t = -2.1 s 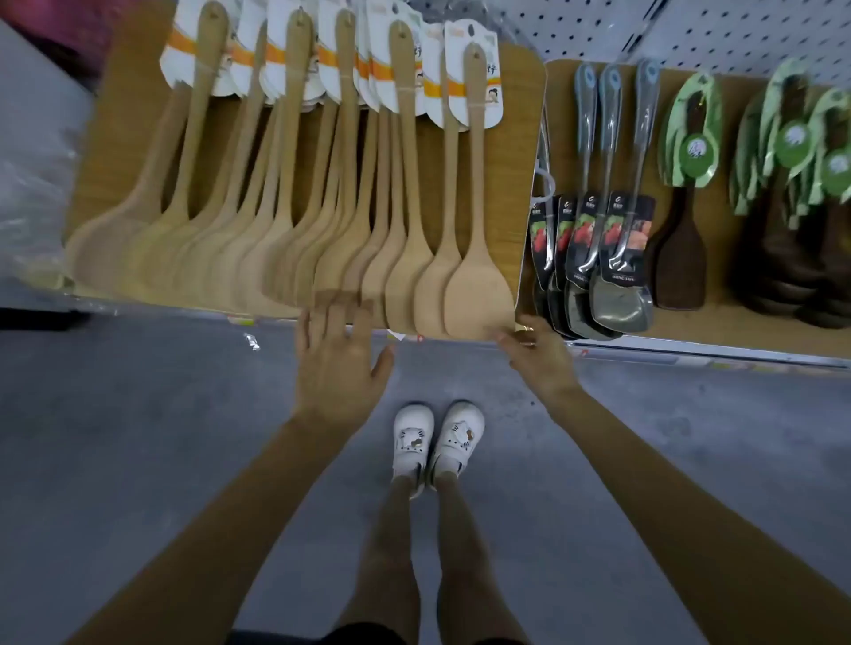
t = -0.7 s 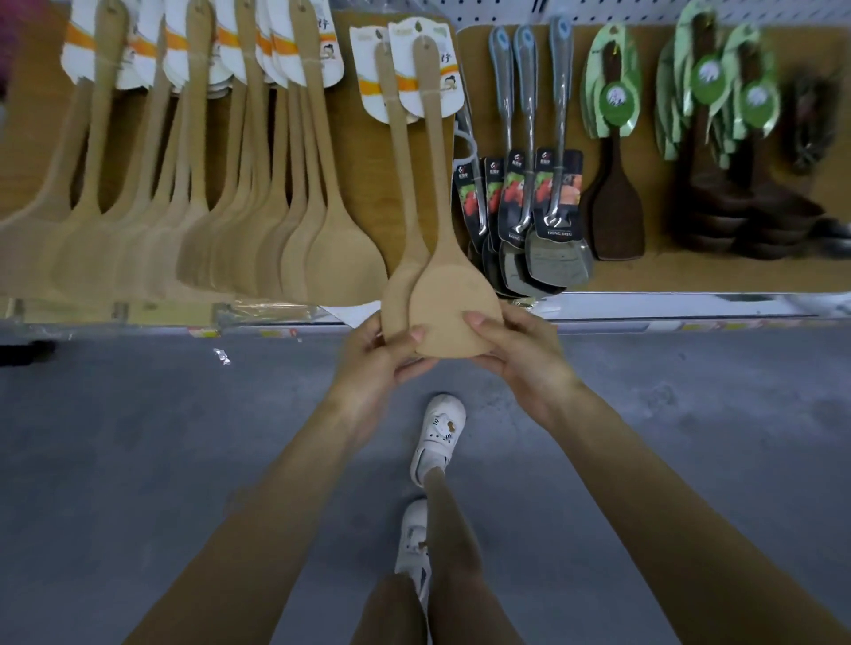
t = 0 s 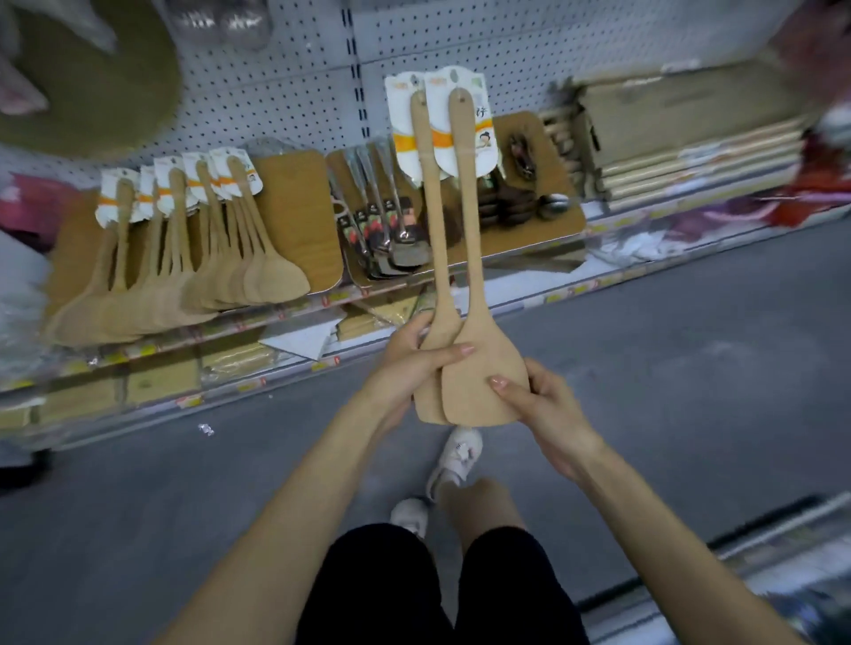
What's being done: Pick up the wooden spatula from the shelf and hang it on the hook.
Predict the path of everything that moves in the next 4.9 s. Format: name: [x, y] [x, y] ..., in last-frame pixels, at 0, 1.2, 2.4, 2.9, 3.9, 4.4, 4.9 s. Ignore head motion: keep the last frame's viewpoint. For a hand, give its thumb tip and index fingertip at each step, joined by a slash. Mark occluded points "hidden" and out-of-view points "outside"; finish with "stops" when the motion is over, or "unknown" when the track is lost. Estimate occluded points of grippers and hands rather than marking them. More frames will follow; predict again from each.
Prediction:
wooden spatula with card label: [472, 253] outside outside outside outside outside outside
wooden spatula with card label: [437, 253] outside outside outside outside outside outside
left hand: [478, 349]/[463, 314] outside outside outside outside outside outside
right hand: [487, 380]/[485, 369] outside outside outside outside outside outside

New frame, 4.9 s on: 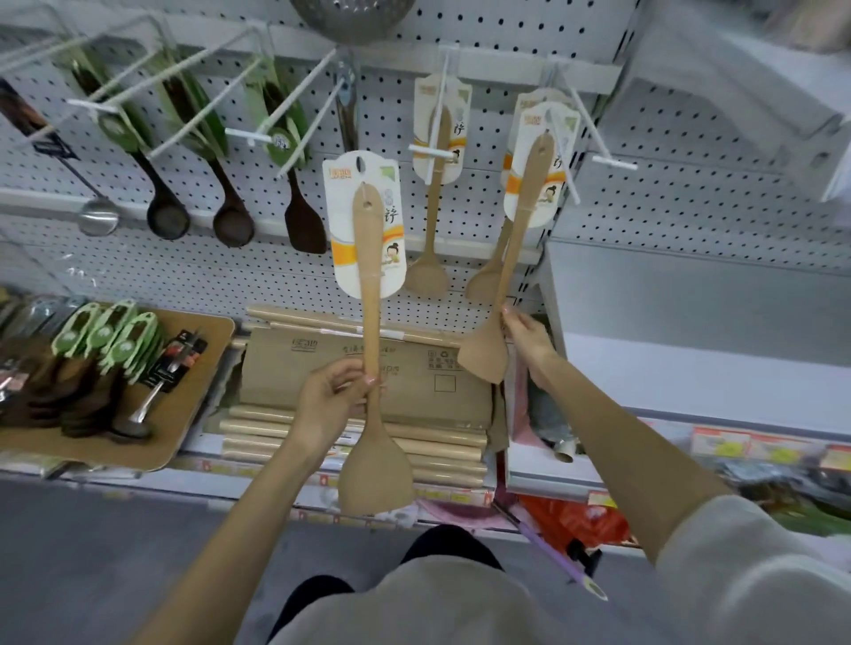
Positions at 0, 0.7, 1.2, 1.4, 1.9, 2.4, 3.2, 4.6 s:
wooden spatula with card label: [512, 253] [499, 217] [499, 217] [499, 217] [499, 217] [499, 217] [499, 217] hidden
wooden spatula with card label: [371, 332] [400, 367] [413, 368] [418, 360] [428, 360] [423, 304] [424, 240] hidden
left hand: [372, 379]/[378, 371] [399, 417]/[406, 409] [410, 417]/[418, 410] [413, 410]/[420, 404] [422, 411]/[429, 404] [417, 343]/[425, 336] [418, 301]/[406, 281] outside
right hand: [503, 306]/[499, 314] [407, 336]/[401, 318] [422, 333]/[418, 321] [427, 325]/[423, 318] [441, 327]/[436, 322] [436, 390]/[432, 385] [438, 362]/[434, 361] outside

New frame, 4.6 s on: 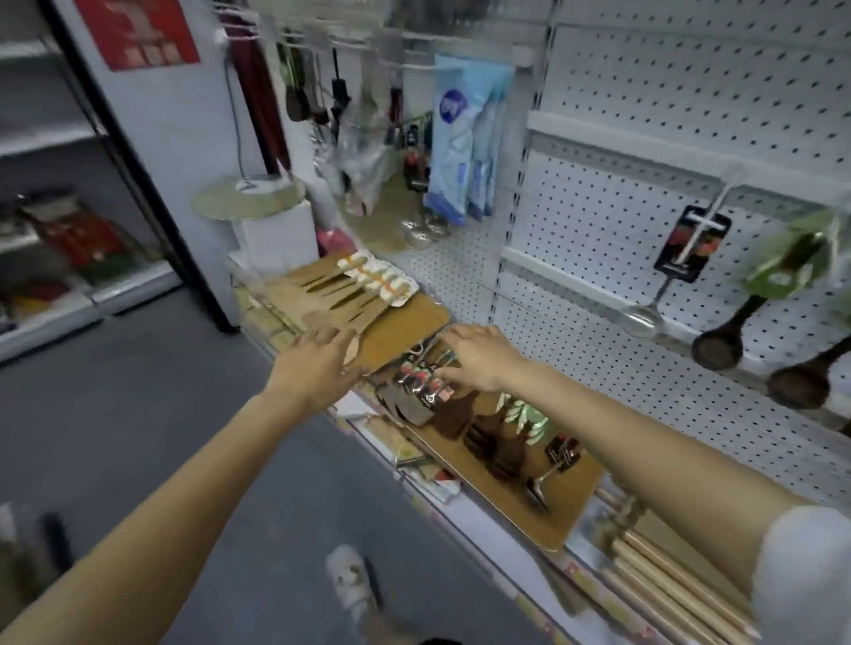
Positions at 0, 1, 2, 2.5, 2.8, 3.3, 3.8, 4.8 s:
wooden spatula with card label: [370, 314] [370, 314] [369, 315] [364, 315] [356, 308] [359, 318] [431, 475] outside
wooden spatula with card label: hidden [360, 311] [360, 311] [360, 311] [355, 311] [366, 326] [460, 461] outside
left hand: [369, 363]/[354, 329] [290, 295]/[303, 284] [312, 340]/[326, 334] [314, 325]/[325, 324] [311, 319]/[317, 318] [302, 345]/[313, 341] [337, 486]/[364, 473] outside
right hand: [430, 372]/[439, 333] [317, 321]/[340, 317] [336, 344]/[351, 352] [331, 343]/[339, 351] [319, 338]/[330, 345] [308, 357]/[317, 357] [390, 484]/[393, 472] outside

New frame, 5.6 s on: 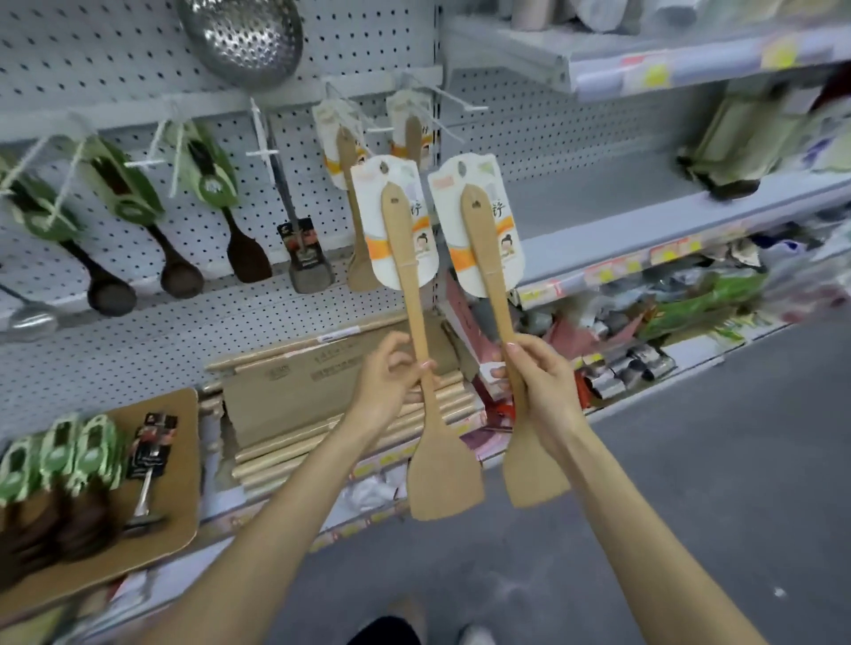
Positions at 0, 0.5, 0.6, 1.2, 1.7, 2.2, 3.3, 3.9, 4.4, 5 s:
wooden spatula with card label: [505, 332] [496, 284] [490, 275] [450, 249] [428, 224] [415, 195] stops
wooden spatula with card label: [420, 339] [410, 287] [405, 288] [382, 287] [369, 300] [374, 295] [400, 269] [386, 246] [376, 227] [369, 218]
left hand: [428, 360]/[420, 345] [415, 319]/[413, 321] [410, 319]/[408, 320] [390, 318]/[388, 317] [379, 330]/[376, 330] [380, 326]/[378, 324] [407, 304]/[406, 300] [388, 262]/[389, 262] [380, 244]/[380, 244] [388, 253]/[368, 251]
right hand: [510, 346]/[499, 344] [500, 285]/[490, 285] [494, 277]/[485, 277] [456, 247]/[448, 252] [436, 226]/[429, 236] [443, 262]/[441, 267] [393, 240]/[390, 233] [408, 297]/[403, 302] [395, 303]/[395, 315] [405, 313]/[407, 310]

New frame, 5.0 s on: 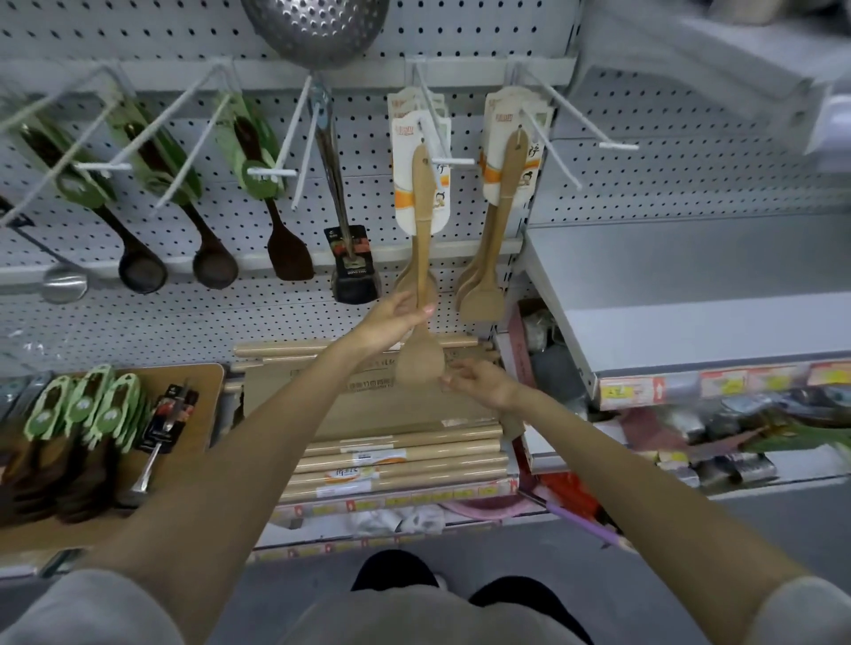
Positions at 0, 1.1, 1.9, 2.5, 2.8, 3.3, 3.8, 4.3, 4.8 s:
wooden spatula with card label: [423, 259] [418, 224] stops
left hand: [438, 304]/[418, 289] [20, 610]/outside outside outside outside outside outside outside outside
right hand: [444, 379]/[450, 368] [101, 572]/[109, 484] outside outside outside outside outside outside outside

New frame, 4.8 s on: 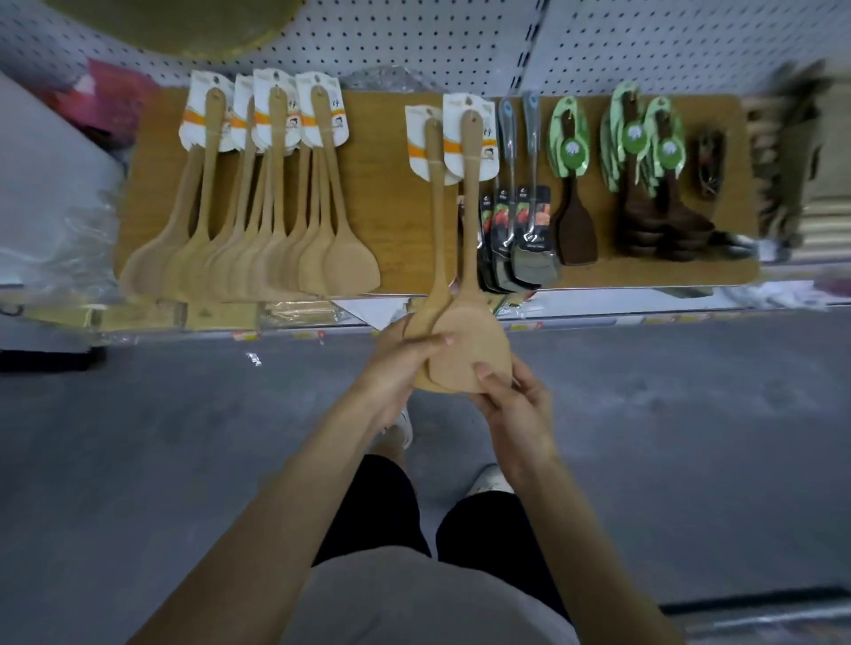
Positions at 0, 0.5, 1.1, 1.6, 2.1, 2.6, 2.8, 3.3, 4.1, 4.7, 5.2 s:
pinkish wooden spatula with card label: [471, 246] outside outside outside outside outside outside outside outside outside outside
wooden spatula with card label: [439, 246] outside outside outside outside outside outside outside outside outside outside
left hand: [460, 339]/[454, 320] outside outside outside outside outside outside outside outside outside outside
right hand: [479, 368]/[481, 349] outside outside outside outside outside outside outside outside outside outside

